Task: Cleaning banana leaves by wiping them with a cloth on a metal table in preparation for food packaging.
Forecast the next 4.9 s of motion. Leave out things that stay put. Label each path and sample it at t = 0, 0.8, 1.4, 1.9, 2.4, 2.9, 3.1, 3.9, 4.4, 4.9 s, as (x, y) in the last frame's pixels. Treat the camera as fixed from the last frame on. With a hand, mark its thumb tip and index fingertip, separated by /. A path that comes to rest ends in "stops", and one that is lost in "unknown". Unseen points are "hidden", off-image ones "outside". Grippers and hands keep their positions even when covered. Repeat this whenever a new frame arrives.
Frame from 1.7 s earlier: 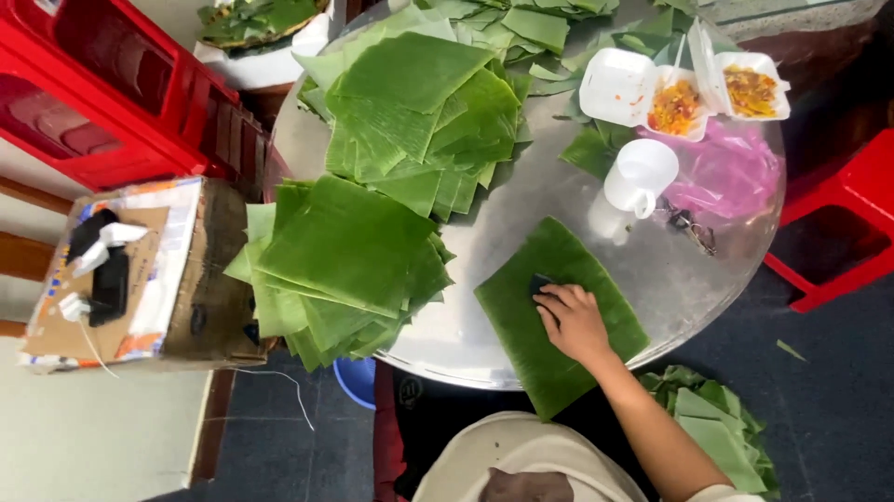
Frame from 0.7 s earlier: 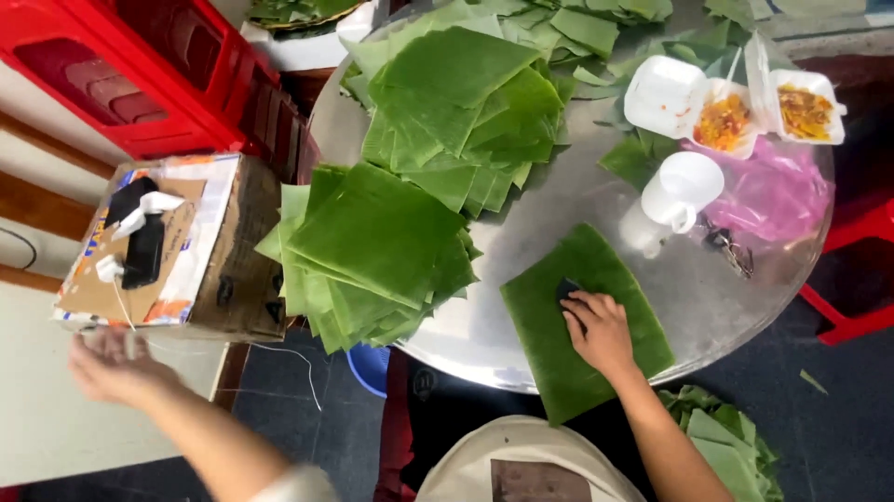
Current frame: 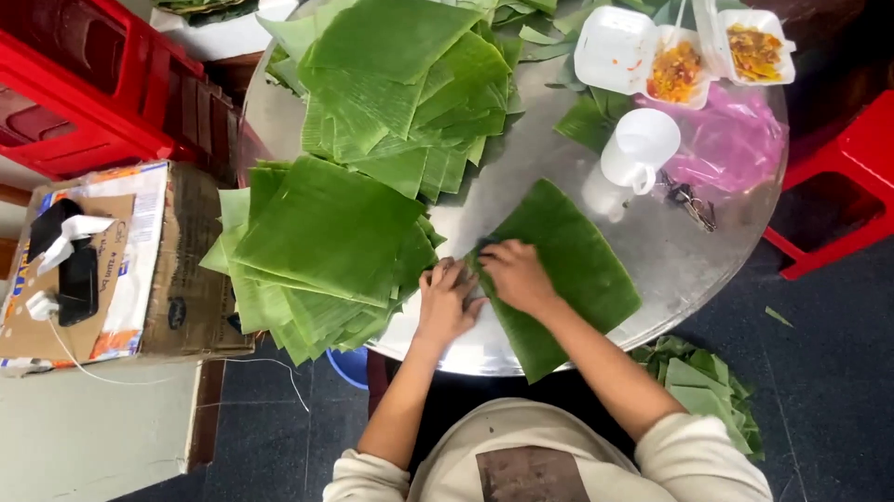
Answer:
square banana leaf: (552, 276) (551, 277) (547, 280) (542, 269) (531, 260) (527, 257) (527, 263) (524, 262) (528, 261) (519, 267)
dark wiping cloth: (487, 250) (473, 252) (515, 365) (567, 269) (483, 269) (479, 278) (509, 219) (563, 307) (468, 281) (545, 211)
left hand: (483, 302)/(478, 279) (462, 294)/(461, 263) (491, 305)/(470, 271) (506, 323)/(467, 270) (481, 308)/(456, 252) (478, 302)/(454, 254) (481, 306)/(454, 254) (479, 304)/(455, 253) (462, 277)/(457, 255) (474, 288)/(463, 262)
right hand: (487, 269)/(481, 264) (478, 271)/(473, 270) (520, 386)/(517, 384) (562, 286)/(561, 286) (485, 287)/(479, 283) (489, 290)/(484, 287) (512, 234)/(508, 234) (565, 319)/(557, 317) (478, 311)/(465, 302) (537, 228)/(534, 216)

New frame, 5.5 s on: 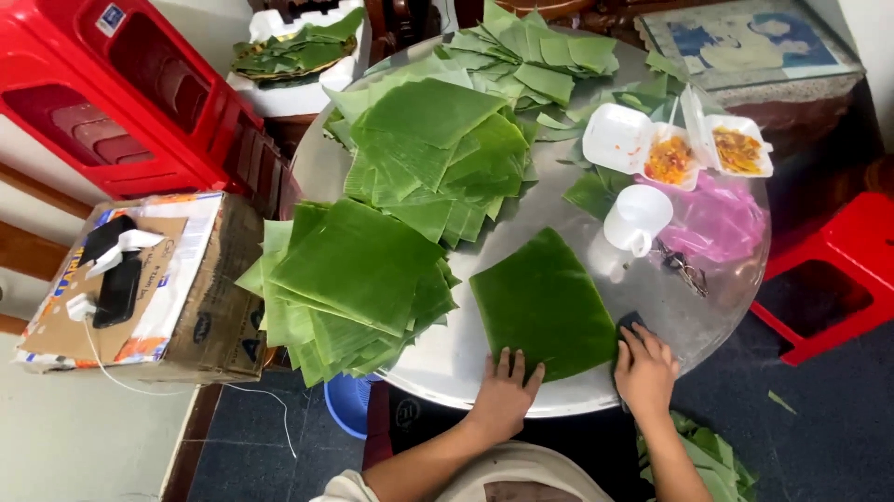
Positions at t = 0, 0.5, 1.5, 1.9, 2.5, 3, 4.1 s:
square banana leaf: (543, 307) (544, 334) (548, 341) (545, 338) stops
dark wiping cloth: (631, 325) (643, 324) (465, 285) (481, 330) (497, 338) (510, 278) (464, 295)
left hand: (516, 415)/(540, 366) (499, 324)/(516, 306) (457, 314)/(455, 300) (452, 313)/(452, 297) (465, 316)/(454, 296) (461, 323)/(455, 300) (454, 305)/(454, 305)
right hand: (622, 345)/(622, 330) (637, 338)/(638, 332) (466, 311)/(458, 293) (492, 353)/(478, 345) (514, 352)/(499, 357) (512, 311)/(504, 287) (472, 323)/(461, 300)

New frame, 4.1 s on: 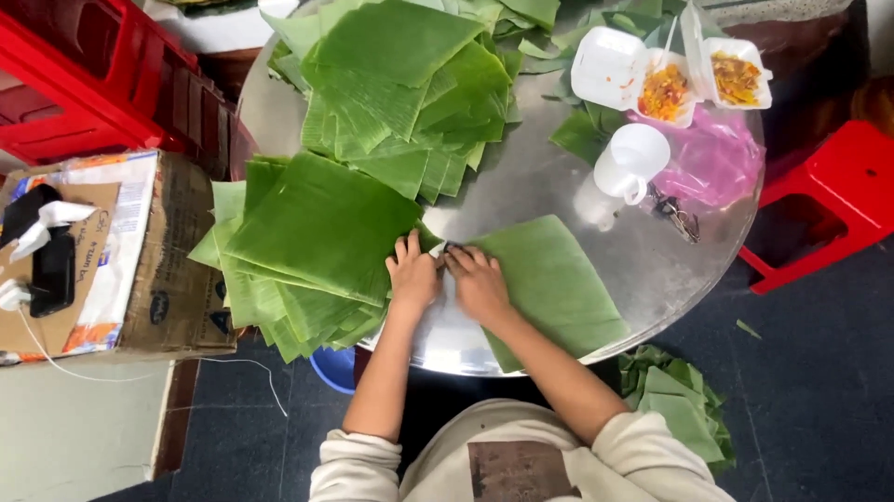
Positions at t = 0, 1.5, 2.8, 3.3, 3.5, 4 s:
dark wiping cloth: (453, 252) (490, 269) (542, 199) (551, 288) (617, 265) (600, 269)
left hand: (443, 265)/(443, 264) (469, 294)/(442, 262) (503, 330)/(472, 282) stops
right hand: (464, 282)/(450, 258) (506, 298)/(486, 276) (537, 225)/(531, 207) (556, 318)/(545, 294) (610, 294)/(605, 271) (592, 296)/(585, 273)

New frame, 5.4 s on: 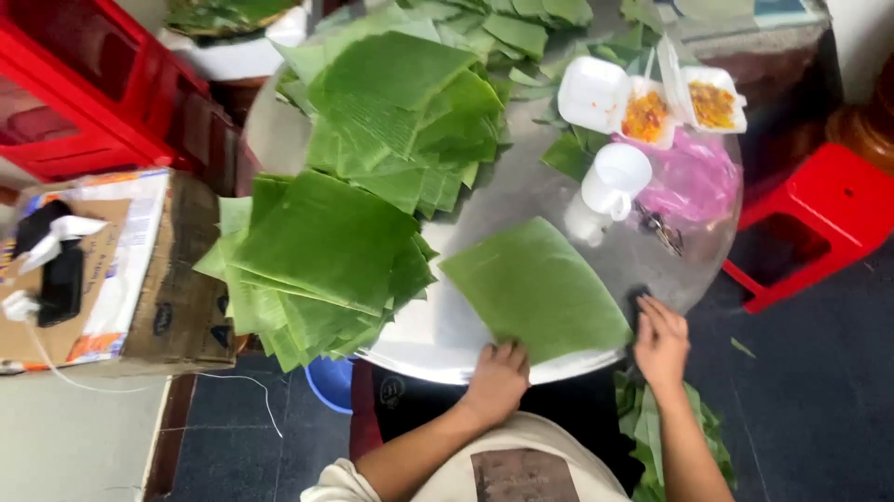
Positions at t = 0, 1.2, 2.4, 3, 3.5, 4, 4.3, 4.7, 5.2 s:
square banana leaf: (536, 289) (509, 289) (511, 293) (327, 231) (317, 243) stops
dark wiping cloth: (641, 298) (448, 273) (529, 308) (610, 350) (525, 310) (525, 288) (526, 299) stops
white plastic mug: (616, 179) (616, 179) (616, 179) (616, 179) (616, 179) (616, 179) (616, 179) (614, 175) (604, 198)
left hand: (521, 380)/(521, 363) (433, 283)/(434, 285) (456, 273)/(447, 267) (276, 243)/(226, 227) (518, 313)/(516, 289) (493, 261)/(498, 266) (477, 252)/(468, 233) (477, 290)/(466, 266) (477, 289)/(468, 268)
right hand: (648, 314)/(643, 301) (465, 296)/(453, 287) (538, 328)/(528, 324) (619, 328)/(612, 318) (543, 292)/(537, 289) (560, 257)/(559, 252) (541, 247)/(544, 231) (615, 204)/(637, 201) (616, 210)/(614, 230)

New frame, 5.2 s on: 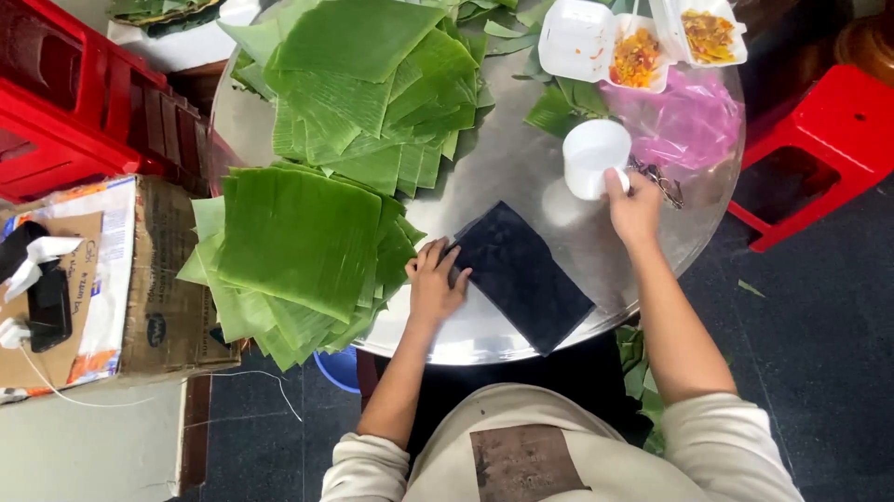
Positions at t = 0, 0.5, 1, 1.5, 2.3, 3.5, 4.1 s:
white plastic mug: (596, 159) (551, 204) (545, 213) (570, 240) (599, 277) (613, 299) (616, 270)
right hand: (610, 170)/(609, 192) (568, 214)/(583, 230) (556, 220)/(574, 233) (588, 247)/(603, 259) (614, 289)/(636, 302) (629, 312)/(651, 325) (641, 277)/(650, 297)

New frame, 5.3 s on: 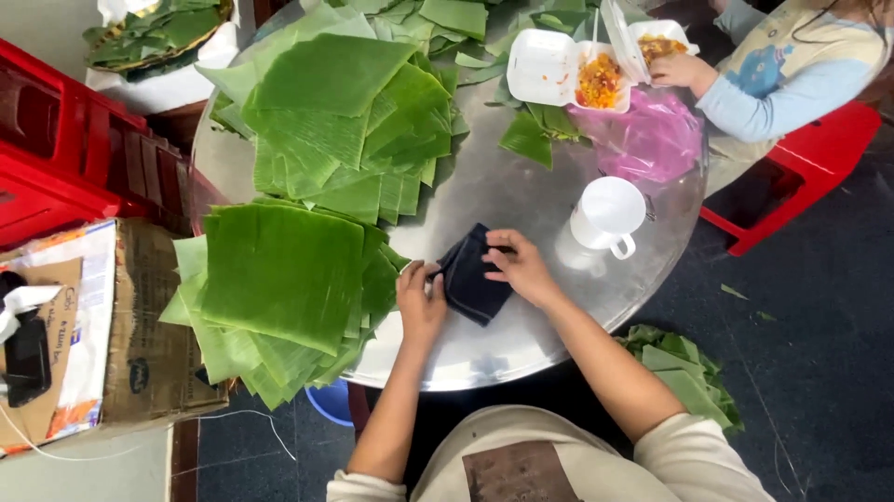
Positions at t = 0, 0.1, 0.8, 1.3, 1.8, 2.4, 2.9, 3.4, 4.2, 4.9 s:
dark wiping cloth: (474, 275) (476, 273) (499, 306) (528, 325) (485, 295) (487, 291) (510, 314) (617, 329) (506, 299) (509, 258)
square banana leaf: (330, 74) (330, 74) (330, 74) (330, 74) (330, 74) (337, 81) (478, 120) (518, 300) (484, 276) (480, 275)
left hand: (445, 278)/(440, 268) (462, 284)/(453, 274) (502, 348)/(489, 304) (491, 351)/(494, 323) (384, 189)/(370, 168) (366, 132)/(357, 124) (395, 140)/(394, 126) (456, 321)/(453, 309) (472, 332)/(446, 292) (480, 333)/(438, 277)
right hand: (491, 250)/(490, 240) (489, 257)/(487, 249) (493, 313)/(485, 281) (513, 340)/(500, 303) (457, 313)/(453, 275) (460, 302)/(450, 274) (495, 314)/(485, 310) (633, 307)/(619, 297) (470, 316)/(475, 302) (477, 264)/(478, 252)

